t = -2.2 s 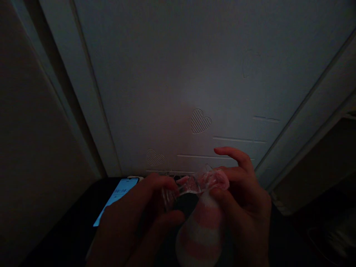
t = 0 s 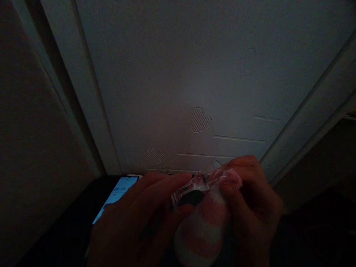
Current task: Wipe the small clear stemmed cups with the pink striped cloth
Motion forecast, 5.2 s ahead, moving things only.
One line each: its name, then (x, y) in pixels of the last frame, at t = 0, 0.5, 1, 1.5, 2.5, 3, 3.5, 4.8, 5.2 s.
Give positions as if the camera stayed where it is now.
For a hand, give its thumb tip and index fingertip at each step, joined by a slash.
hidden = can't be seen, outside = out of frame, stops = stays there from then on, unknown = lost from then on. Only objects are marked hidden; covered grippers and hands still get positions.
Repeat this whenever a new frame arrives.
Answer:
small clear stemmed cup: (199, 183) (201, 183) (203, 180) (205, 178) (206, 183) (203, 188) stops
pink and white striped cloth: (206, 220) (206, 221) (207, 217) (209, 210) (213, 216) (219, 233) (222, 238) (228, 237) (230, 234)
left hand: (190, 201)/(188, 180) (181, 199)/(194, 186) (182, 194)/(198, 179) (178, 194)/(200, 177) (192, 202)/(201, 180) (188, 206)/(194, 196) (180, 193)/(177, 190) (180, 201)/(186, 200) (197, 213)/(183, 198)
right hand: (219, 180)/(218, 184) (221, 182)/(219, 186) (219, 180)/(218, 185) (219, 177)/(217, 186) (221, 176)/(219, 184) (225, 177)/(223, 188) (226, 192)/(223, 196) (231, 186)/(236, 188) (230, 183)/(227, 178)

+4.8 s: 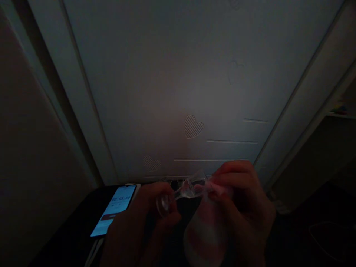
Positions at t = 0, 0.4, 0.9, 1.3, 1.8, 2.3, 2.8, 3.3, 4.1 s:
small clear stemmed cup: (185, 191) (187, 190) (181, 187) (181, 207) (188, 187) (182, 190) (184, 193) (179, 190) (178, 188)
pink and white striped cloth: (206, 226) (209, 224) (198, 225) (190, 238) (191, 226) (187, 237) (189, 235) (193, 226) (192, 221)
left hand: (170, 202)/(174, 200) (181, 209)/(173, 199) unknown
right hand: (212, 186)/(213, 186) (212, 183)/(206, 179) (211, 181)/(200, 182) (201, 195)/(200, 197) (199, 185)/(199, 189) (199, 185)/(199, 193) (201, 183)/(201, 189) (200, 184)/(199, 190) (198, 184)/(195, 184)

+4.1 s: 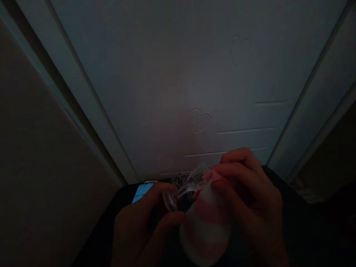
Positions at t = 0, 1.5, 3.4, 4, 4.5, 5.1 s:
small clear stemmed cup: (189, 185) (189, 183) hidden hidden (182, 201) (187, 199)
pink and white striped cloth: (207, 221) (202, 224) (205, 224) (207, 227) (207, 227) (215, 230)
left hand: (177, 201)/(179, 210) (179, 199)/(174, 187) unknown
right hand: (211, 180)/(207, 180) (212, 178)/(208, 179) (212, 182)/(206, 182) (204, 190)/(197, 186) (203, 193)/(200, 193) (202, 186)/(202, 194)

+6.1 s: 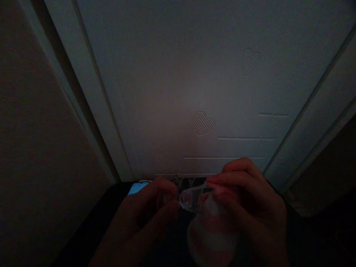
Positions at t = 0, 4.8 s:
small clear stemmed cup: (186, 199) (180, 205)
left hand: (182, 201)/(181, 210) (195, 203)/(175, 225)
right hand: (214, 194)/(210, 186) (216, 216)/(219, 210)

